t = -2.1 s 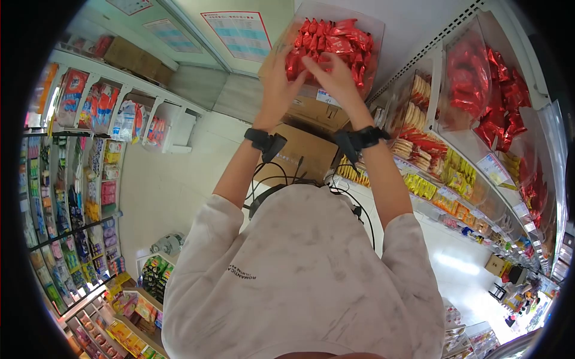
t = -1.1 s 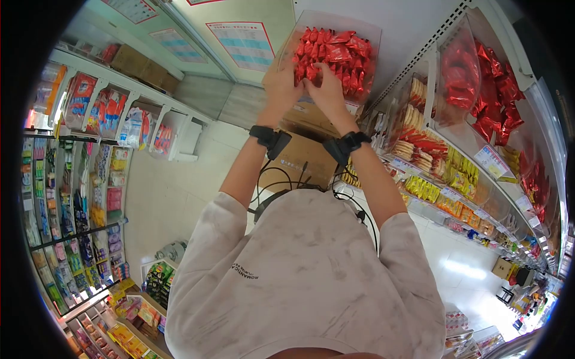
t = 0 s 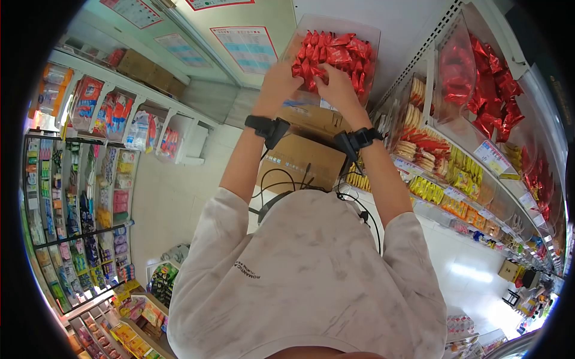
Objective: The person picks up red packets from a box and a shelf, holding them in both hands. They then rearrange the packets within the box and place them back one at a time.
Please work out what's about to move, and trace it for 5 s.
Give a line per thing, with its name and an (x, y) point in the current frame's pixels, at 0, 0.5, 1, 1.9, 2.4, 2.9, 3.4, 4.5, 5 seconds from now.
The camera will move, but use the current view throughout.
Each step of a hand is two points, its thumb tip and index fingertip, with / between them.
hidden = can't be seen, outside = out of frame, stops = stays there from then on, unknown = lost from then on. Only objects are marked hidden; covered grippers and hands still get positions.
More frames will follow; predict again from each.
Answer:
red snack packet: (317, 74) (314, 78) (311, 81) (309, 82) (307, 76) (301, 75) (299, 74) hidden hidden
left hand: (298, 80)/(294, 65) (306, 77)/(300, 71) (301, 85)/(297, 78) (299, 81)/(296, 77) (297, 82)/(296, 68) (295, 81)/(293, 60) (294, 81)/(293, 63) (296, 78)/(294, 71) (297, 70)/(297, 64)
right hand: (316, 78)/(320, 67) (311, 86)/(319, 78) (306, 87)/(316, 85) (311, 86)/(317, 83) (311, 74)/(310, 66) (306, 69)/(302, 65) (309, 72)/(307, 65) (317, 83)/(321, 79) (319, 81)/(322, 77)

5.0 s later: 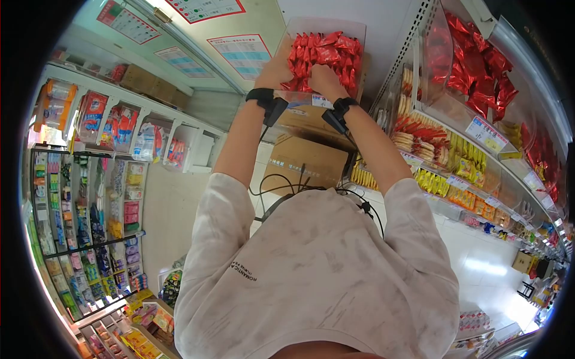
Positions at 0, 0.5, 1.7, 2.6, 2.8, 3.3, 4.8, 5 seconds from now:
left hand: (288, 72)/(287, 66) (294, 82)/(292, 79) (293, 78)/(296, 74) (286, 73)/(288, 70) (286, 72)/(288, 70) (290, 84)/(283, 50) (289, 85)/(282, 58) (299, 80)/(281, 55)
right hand: (310, 81)/(313, 76) (309, 85)/(314, 79) (300, 77)/(307, 72) (302, 84)/(300, 77) (301, 85)/(300, 78) (297, 80)/(301, 76) (304, 89)/(312, 85) (305, 90)/(312, 84)

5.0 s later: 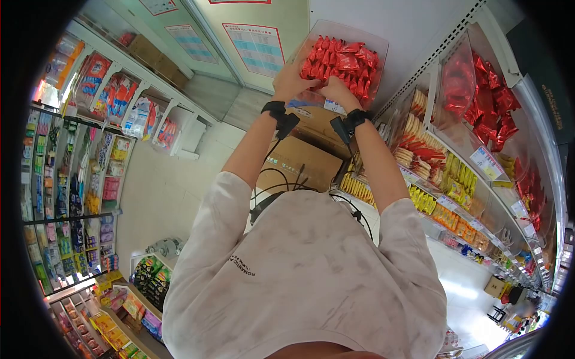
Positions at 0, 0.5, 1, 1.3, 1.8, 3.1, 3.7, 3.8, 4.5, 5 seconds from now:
red snack packet: (347, 62) (347, 62) (347, 62) (347, 62) (347, 62) (345, 60) (335, 62) (340, 64) (324, 74) (323, 82)
left hand: (318, 81)/(306, 53) (317, 76)/(303, 56) (310, 84)/(304, 57) (304, 84)/(303, 58) (307, 81)/(302, 55) (312, 85)/(304, 55) stops
right hand: (319, 92)/(325, 87) (321, 92)/(322, 87) (332, 91)/(331, 84) (331, 89)/(332, 82) (314, 90)/(324, 89) (337, 68)/(363, 53) (342, 59)/(338, 58) (338, 69)/(342, 65) (320, 82)/(327, 74) (321, 87)/(328, 85)

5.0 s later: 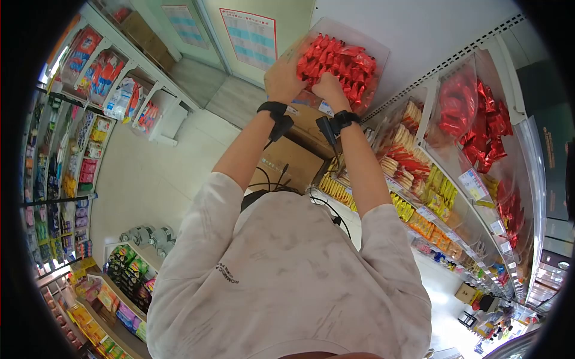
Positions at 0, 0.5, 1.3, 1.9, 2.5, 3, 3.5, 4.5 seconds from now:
red snack packet: (352, 51) (352, 51) (357, 54) (350, 57) (337, 70) (325, 87) (320, 90) hidden
red snack packet: (366, 62) (366, 62) (366, 62) (366, 62) (366, 62) (366, 62) (366, 62) (345, 52)
left hand: (307, 83)/(302, 54) (313, 82)/(303, 53) (308, 87)/(300, 54) (306, 85)/(302, 51) (309, 85)/(301, 54) (309, 82)/(301, 53) (309, 86)/(296, 56) (310, 121)/(322, 96)
right hand: (314, 86)/(321, 85) (308, 88)/(306, 96) (357, 58)/(360, 52) (355, 68)/(362, 61) (321, 90)/(335, 83) (319, 92)/(325, 94) (324, 87)/(328, 90) (342, 53)/(350, 54)

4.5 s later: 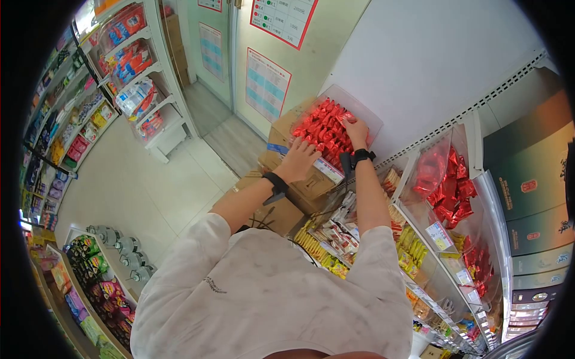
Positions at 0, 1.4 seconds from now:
red snack packet: (346, 118) (337, 151)
right hand: (343, 119)/(349, 121) (347, 145)/(344, 141)

